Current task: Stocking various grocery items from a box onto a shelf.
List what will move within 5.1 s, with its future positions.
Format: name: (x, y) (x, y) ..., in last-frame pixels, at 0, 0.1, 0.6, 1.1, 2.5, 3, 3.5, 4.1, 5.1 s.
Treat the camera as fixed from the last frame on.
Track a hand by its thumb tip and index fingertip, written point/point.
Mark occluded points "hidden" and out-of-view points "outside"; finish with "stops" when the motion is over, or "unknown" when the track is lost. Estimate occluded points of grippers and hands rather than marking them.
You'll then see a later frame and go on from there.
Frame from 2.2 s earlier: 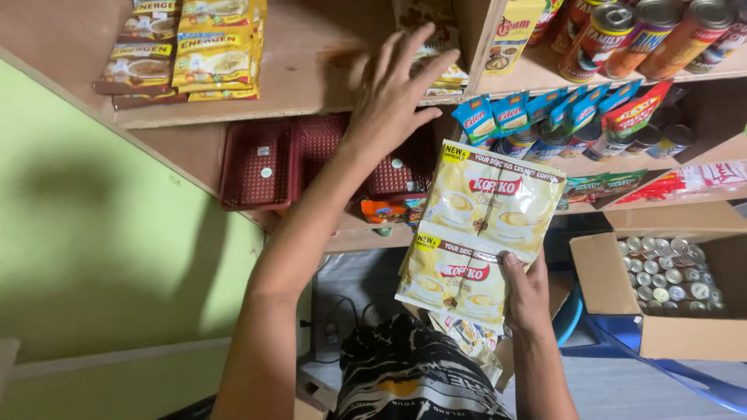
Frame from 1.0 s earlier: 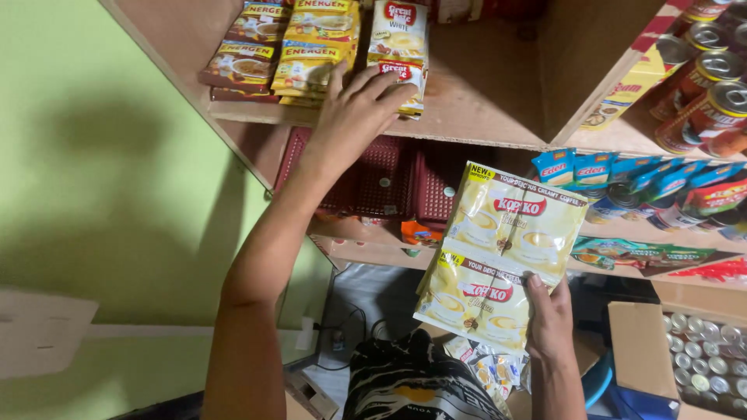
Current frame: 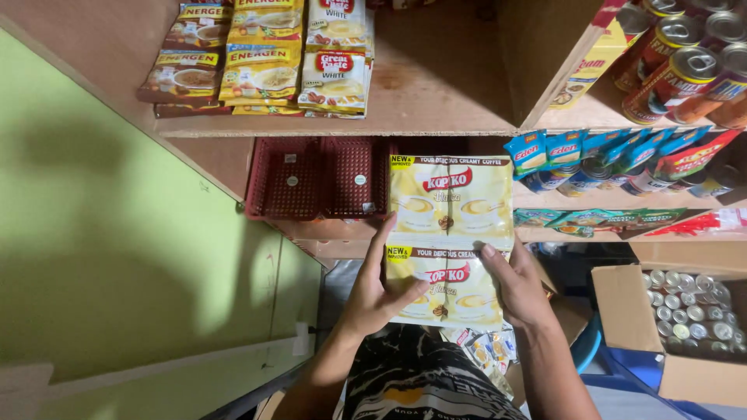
wide Kopiko twin-pack sachet stack: (449, 238) (446, 238) (449, 80) (464, 79) (471, 57) (476, 49) (471, 55) (471, 55) hidden
Great Taste White sachet stack: (337, 51) (337, 51) (337, 51) (337, 51) (337, 51) (337, 51) (349, 47) (357, 48) hidden
left hand: (425, 285)/(395, 217) (423, 287)/(394, 217) (431, 124)/(390, 41) (450, 102)/(413, 52) (449, 122)/(449, 85) (476, 109)/(444, 61) (386, 109)/(354, 60) (384, 110)/(364, 78) (436, 281)/(441, 274)
right hand: (485, 250)/(485, 219) (483, 248)/(482, 219) (525, 87)/(513, 58) (488, 163)/(522, 124) (482, 160)/(516, 120) (477, 166)/(511, 122) (460, 202)/(469, 174) (437, 216)/(441, 190) (453, 303)/(453, 284)

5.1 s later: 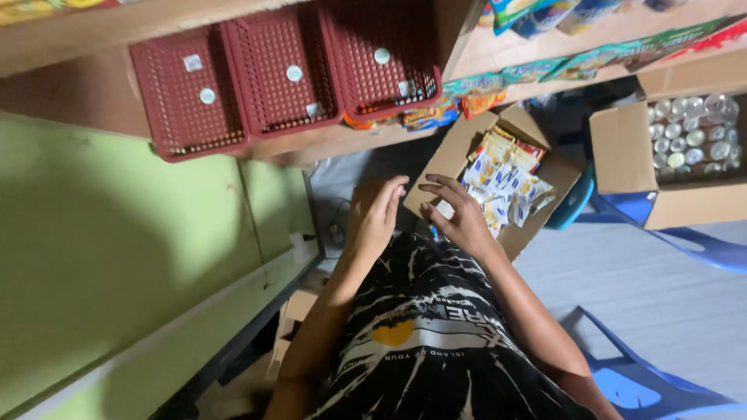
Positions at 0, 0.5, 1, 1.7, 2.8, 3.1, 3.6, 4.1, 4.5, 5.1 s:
narrow folded Kopiko Blanca sachet strip: (446, 212) (446, 212) (461, 218) (449, 215) (451, 210) (454, 203) (454, 225) (418, 214) (424, 222) (427, 234)
left hand: (399, 190)/(404, 180) (425, 203)/(426, 191) (434, 218)/(434, 203) (433, 232)/(433, 215) (448, 245)/(442, 220) (443, 234)/(442, 217) (442, 235)/(427, 207) (386, 211)/(381, 196) (370, 202)/(379, 191) (413, 237)/(403, 214)
right hand: (424, 207)/(422, 186) (448, 226)/(446, 215) (475, 250)/(476, 240) (467, 245)/(465, 243) (481, 219)/(479, 215) (483, 213)/(486, 209) (479, 201)/(484, 200) (446, 239)/(439, 211) (448, 229)/(439, 219) (443, 228)/(427, 209)

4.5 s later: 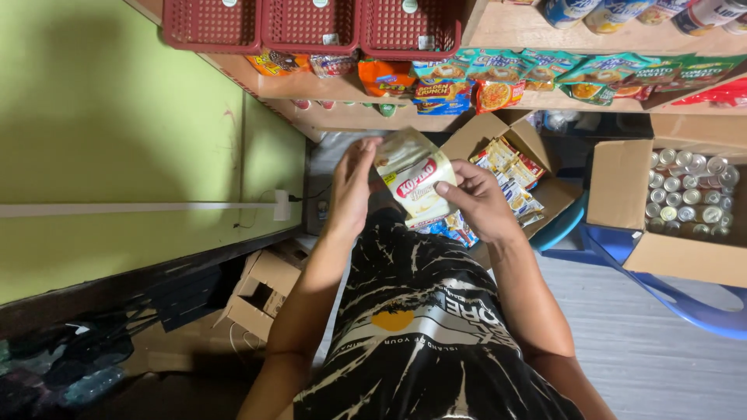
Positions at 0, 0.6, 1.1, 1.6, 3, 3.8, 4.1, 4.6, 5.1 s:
narrow folded Kopiko Blanca sachet strip: (416, 178) (416, 183) (407, 180) (370, 176) (274, 90) (311, 133) (316, 135) (300, 134) (309, 124)
left hand: (369, 146)/(380, 141) (402, 184)/(397, 152) (389, 176)/(389, 164) (355, 184)/(355, 158) (285, 119)/(277, 108) (271, 136)/(276, 117) (293, 144)/(288, 124) (296, 135)/(288, 123) (301, 140)/(282, 119)
right hand: (437, 188)/(430, 178) (432, 179)/(421, 160) (425, 195)/(426, 188) (381, 166)/(384, 164) (291, 58)/(288, 47) (352, 128)/(348, 111) (358, 98)/(357, 82) (329, 114)/(297, 86) (315, 125)/(316, 102)

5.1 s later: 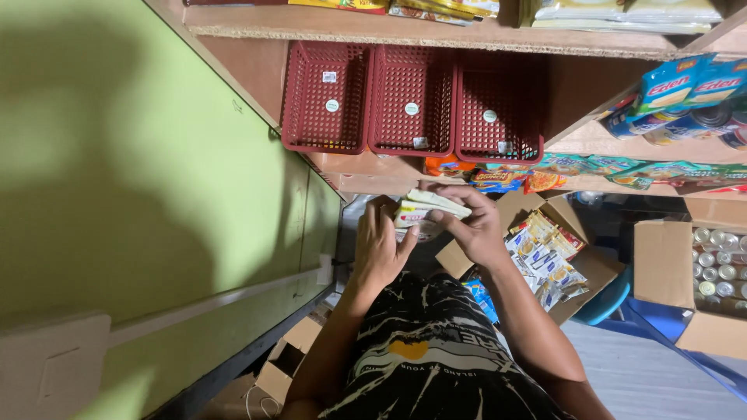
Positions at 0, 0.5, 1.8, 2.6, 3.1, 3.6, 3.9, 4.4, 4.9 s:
narrow folded Kopiko Blanca sachet strip: (427, 212) (425, 227) (427, 244) (434, 242) (437, 243) (434, 242) (422, 216) (381, 207) (363, 219)
left hand: (416, 227)/(394, 204) (417, 239)/(403, 211) (425, 258)/(408, 231) (429, 259)/(413, 227) (432, 260)/(414, 225) (429, 249)/(422, 228) (421, 224)/(407, 205) (372, 212)/(355, 187) (359, 235)/(326, 204)
right hand: (436, 215)/(439, 194) (434, 231)/(429, 209) (449, 244)/(437, 228) (451, 244)/(445, 224) (450, 244)/(444, 224) (454, 229)/(444, 223) (443, 225)/(437, 213) (462, 228)/(446, 242) (453, 241)/(443, 267)

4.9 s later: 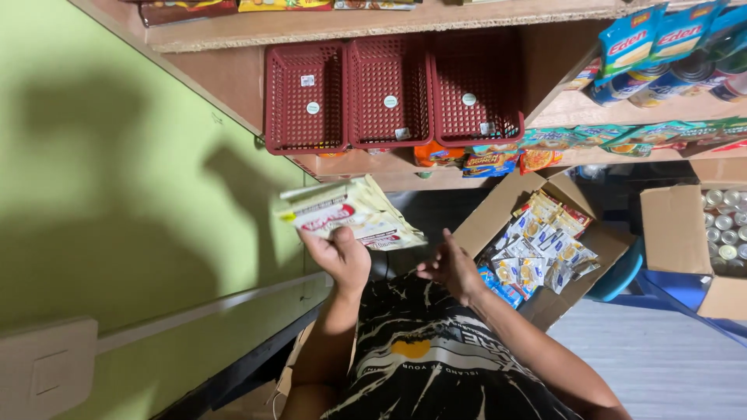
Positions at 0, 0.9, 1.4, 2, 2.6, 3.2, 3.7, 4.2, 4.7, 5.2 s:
Great Taste White sachet stack: (376, 3) (376, 3) (376, 3) (376, 3) outside outside outside stops
narrow folded Kopiko Blanca sachet strip: (348, 216) (419, 207) (430, 205) (493, 118) outside outside outside outside outside outside
left hand: (344, 232)/(311, 204) (414, 218)/(379, 185) (425, 215)/(405, 179) (445, 128)/(433, 60) outside outside (483, 16)/outside (498, 3)/outside outside outside
right hand: (447, 232)/(440, 260) (436, 229)/(433, 193) (448, 183)/(457, 154) (510, 110)/(564, 31) outside outside outside outside outside outside

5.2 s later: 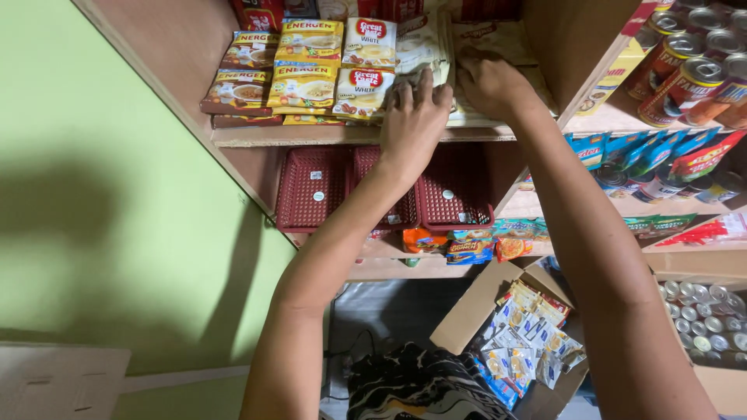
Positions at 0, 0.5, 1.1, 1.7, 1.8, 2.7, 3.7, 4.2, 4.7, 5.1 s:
Great Taste White sachet stack: (366, 69) (366, 69) (366, 69) (366, 69) (366, 69) (358, 62) (335, 61) (347, 103) hidden hidden
narrow folded Kopiko Blanca sachet strip: (423, 63) (434, 24) (433, 17) (296, 39) (268, 38) (253, 58) (229, 48) (208, 104) hidden hidden
left hand: (431, 117)/(439, 83) (441, 78)/(438, 28) (404, 27)/outside (308, 101)/(323, 44) (283, 92)/(288, 44) (297, 108)/(285, 84) (267, 76)/(225, 39) (288, 125)/(260, 95) (409, 288)/(397, 268) (449, 340)/(440, 323)
right hand: (460, 76)/(461, 69) (528, 55)/(516, 44) (480, 46)/(439, 48) (321, 11)/outside (291, 10)/outside (319, 123)/(307, 84) (320, 118)/(336, 61) (349, 143)/(352, 97) (423, 299)/(421, 287) (471, 358)/(464, 349)

